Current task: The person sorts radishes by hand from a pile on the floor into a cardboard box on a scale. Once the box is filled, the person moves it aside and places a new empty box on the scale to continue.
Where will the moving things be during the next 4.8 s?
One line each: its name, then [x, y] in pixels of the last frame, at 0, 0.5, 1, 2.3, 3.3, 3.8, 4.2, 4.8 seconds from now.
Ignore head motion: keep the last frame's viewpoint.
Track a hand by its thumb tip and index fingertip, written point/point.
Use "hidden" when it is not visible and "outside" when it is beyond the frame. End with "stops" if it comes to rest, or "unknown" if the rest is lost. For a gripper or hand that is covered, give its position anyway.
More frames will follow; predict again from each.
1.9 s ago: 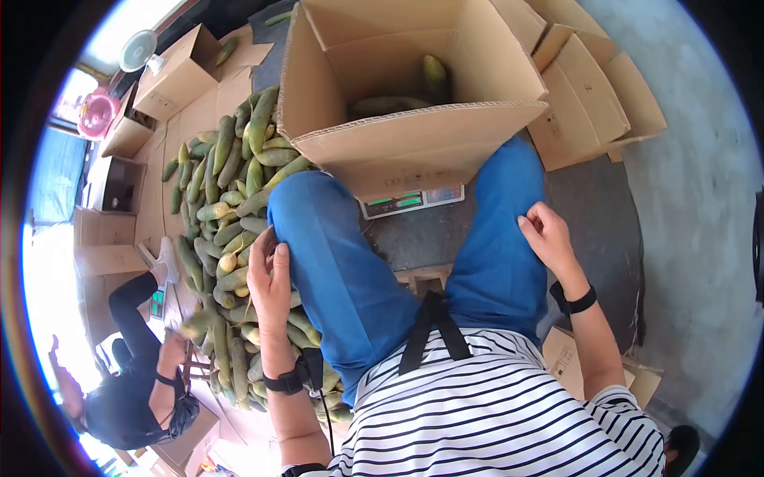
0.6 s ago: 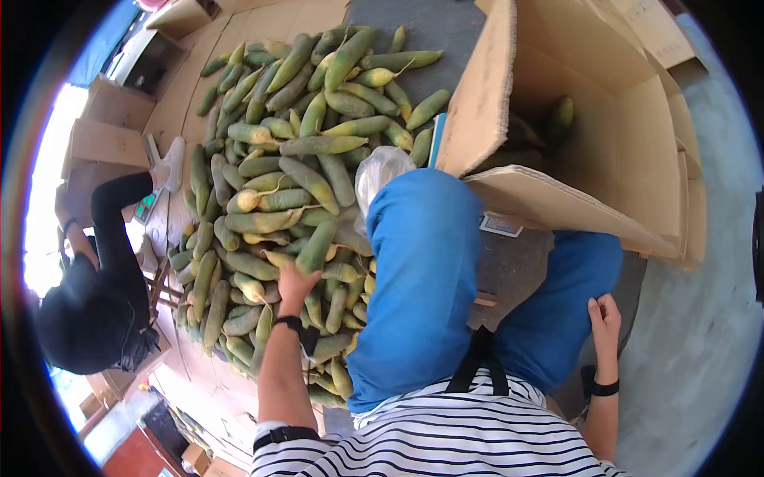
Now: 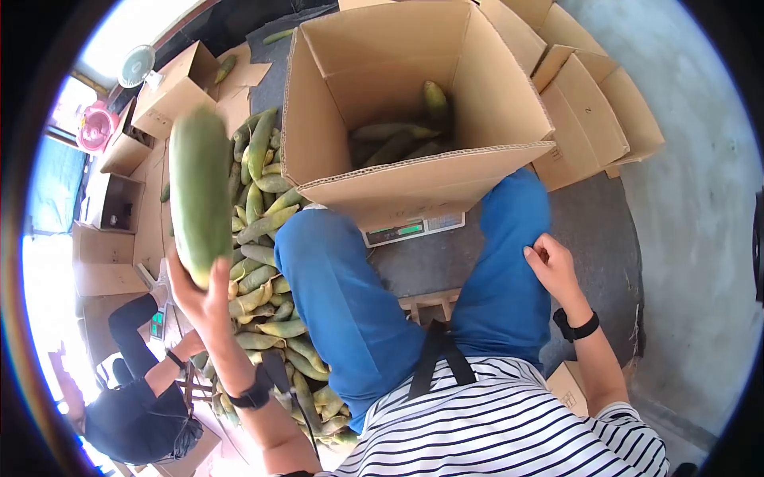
green radish with long thin root: [201, 191] [468, 137] stops
left hand: [219, 256]/[190, 235] [346, 233]/[322, 197] [353, 248]/[338, 220] [350, 247]/[337, 224] stops
right hand: [528, 250]/[540, 257] [532, 252]/[544, 257] [530, 255]/[540, 260] [553, 281]/[535, 288] [524, 312]/[534, 320] [529, 284]/[532, 293] [525, 279]/[529, 290] [525, 332]/[524, 327]

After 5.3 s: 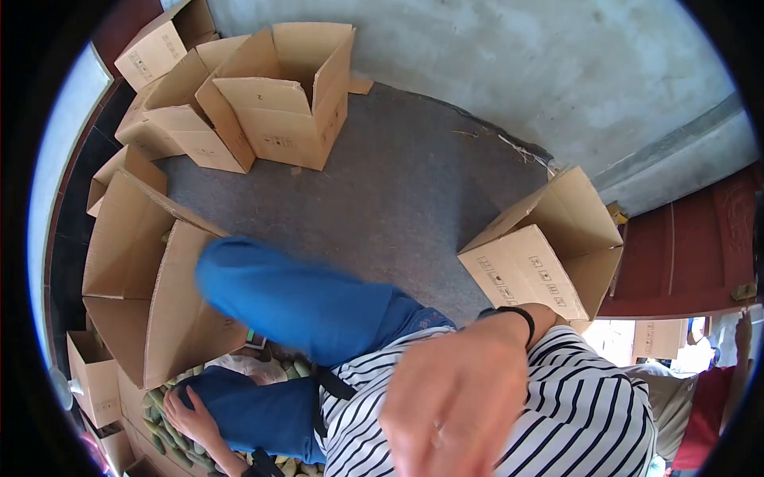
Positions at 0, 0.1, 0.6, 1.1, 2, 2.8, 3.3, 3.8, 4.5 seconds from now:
large open cardboard box: [155, 280] [155, 280] [155, 280] [155, 280] [166, 272] [150, 273] [157, 275] [155, 271] [226, 210]
open brown cardboard box: [549, 250] [549, 250] [549, 250] [564, 263] [558, 256] [358, 102] [367, 78] stops
left hand: [184, 388]/[175, 389] [185, 391]/[176, 391] [189, 397]/[178, 398] [164, 396]/[154, 390] [136, 386]/[145, 390] [137, 383]/[148, 402] [111, 341]/[120, 365] [121, 347]/[126, 352] [138, 285]/[138, 286]
right hand: outside outside [410, 230]/[416, 228] [524, 285]/[524, 283] [565, 228]/[571, 231] [357, 99]/[357, 84] [142, 387]/[124, 388] [148, 204]/[165, 176] [344, 169]/[356, 173]

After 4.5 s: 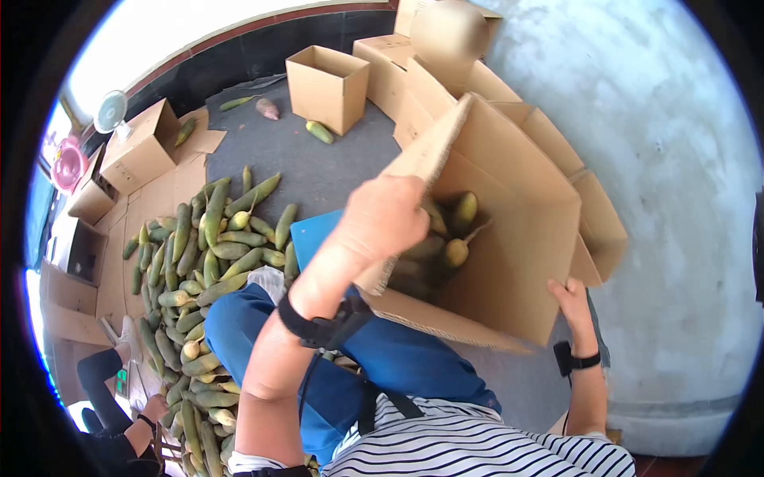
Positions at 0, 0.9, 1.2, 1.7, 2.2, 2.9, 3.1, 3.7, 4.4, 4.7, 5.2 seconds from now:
large open cardboard box: [472, 227] [542, 394] [542, 394] [542, 394] [542, 394] [542, 394] [542, 394] [542, 394] hidden hidden hidden
open brown cardboard box: [597, 233] [597, 233] [597, 233] [558, 266] [497, 262] [317, 177] [318, 175] [322, 192] [332, 196] stops
left hand: [414, 206]/[405, 203] [542, 348]/[538, 336] [495, 334]/[495, 322] [425, 330]/[422, 324] [486, 334]/[477, 307] [343, 232]/[328, 222] [341, 238]/[325, 227] [367, 297]/[354, 277] [237, 397]/[238, 391] [258, 395]/[258, 393] [277, 424]/[277, 423]
right hand: [551, 282]/[550, 288] [625, 402]/[632, 394] [592, 267]/[604, 255] [550, 293]/[550, 293] [572, 312]/[573, 310] [363, 221]/[368, 209] [359, 227]/[363, 211] [375, 269]/[363, 246] outside outside outside

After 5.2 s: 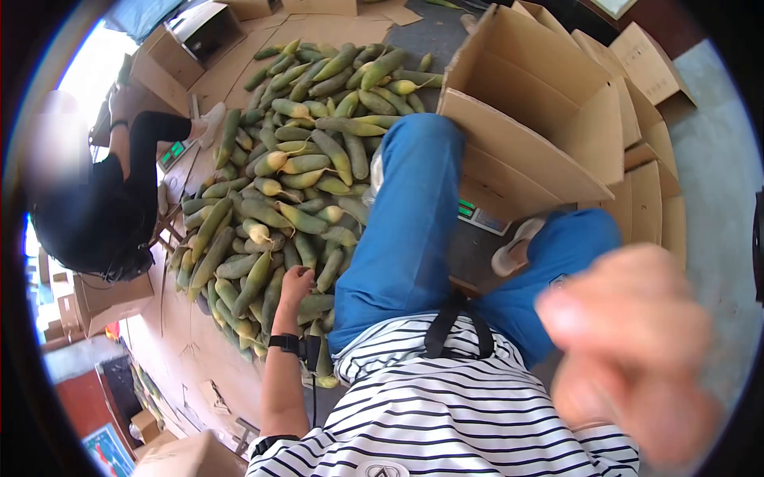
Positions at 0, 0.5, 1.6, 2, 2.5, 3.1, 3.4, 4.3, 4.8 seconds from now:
long tapered green radish: [253, 284] [257, 270] [331, 218] [485, 45] [578, 134] hidden hidden hidden hidden
green radish with pale rooted end: hidden hidden hidden hidden hidden hidden hidden [256, 268] [328, 141]
left hand: [311, 270]/[311, 269] [260, 291]/[251, 289] [295, 237]/[288, 238] [423, 83]/[391, 56] [555, 137]/[550, 120] [468, 136]/[469, 105] [326, 210]/[311, 203] [268, 269]/[248, 273] [336, 160]/[298, 132]
right hand: [528, 337]/[548, 312] [445, 197]/[454, 181] [542, 166]/[551, 157] [575, 181]/[588, 182] [574, 178]/[589, 181] [573, 178]/[588, 180] [572, 176]/[585, 177] [567, 169]/[581, 168] [568, 175]/[584, 178]

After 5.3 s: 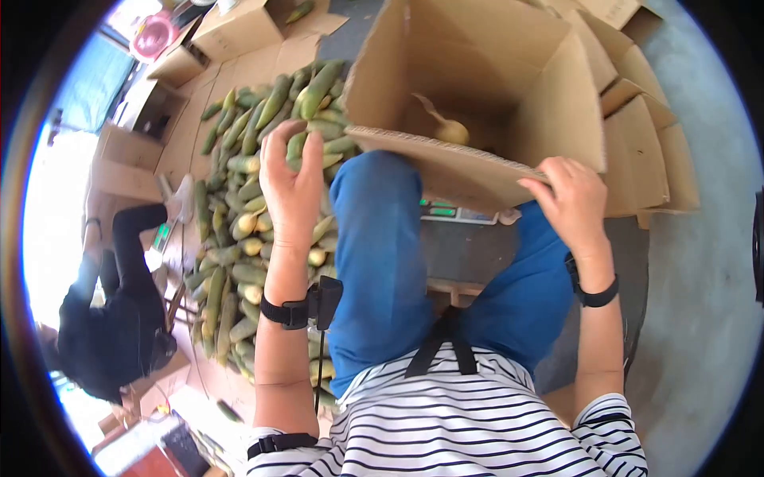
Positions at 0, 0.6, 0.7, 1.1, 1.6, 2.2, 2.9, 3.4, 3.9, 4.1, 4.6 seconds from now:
thick green radish: [312, 333] [312, 333] [312, 333] [314, 332] [267, 121] hidden hidden hidden hidden hidden hidden
green radish: hidden [278, 319] [278, 319] [278, 319] hidden hidden [293, 301] [298, 289] outside [495, 77] hidden
left hand: [313, 139]/[303, 130] [321, 337]/[314, 345] [327, 330]/[327, 343] [305, 320]/[314, 324] [297, 186]/[264, 154] [301, 286]/[288, 281] [296, 322]/[282, 314] [312, 307]/[303, 308] [372, 54]/[309, 8] [455, 91]/[429, 47] [282, 316]/[273, 316]
right hand: [527, 181]/[551, 178] [545, 180]/[562, 173] [544, 175]/[561, 167] [541, 173]/[561, 165] [534, 180]/[555, 176] [535, 181]/[552, 176] [550, 170]/[567, 163] [541, 170]/[560, 166] [531, 174]/[551, 171] [534, 176]/[551, 173] [551, 175]/[568, 171]

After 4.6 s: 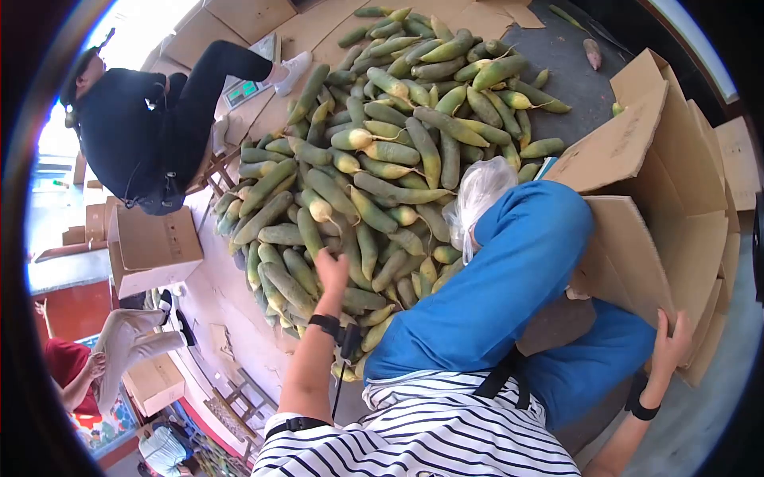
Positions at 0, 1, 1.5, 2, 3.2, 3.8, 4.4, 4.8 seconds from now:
green radish: [333, 253] [396, 150] hidden hidden hidden hidden hidden hidden
long dusty green radish: [288, 287] [288, 287] [288, 287] [288, 287] [672, 268] hidden hidden hidden
left hand: [343, 254]/[331, 248] [430, 209]/[413, 178] [572, 222]/[582, 183] [305, 291]/[298, 300] [648, 239]/[676, 218] [380, 294]/[375, 287] [357, 244]/[346, 237] [336, 208]/[332, 216]
right hand: [664, 312]/[673, 317] [664, 305]/[674, 311] [661, 311]/[670, 315] [665, 309]/[672, 313] [655, 322]/[663, 331] [663, 310]/[670, 317] stops

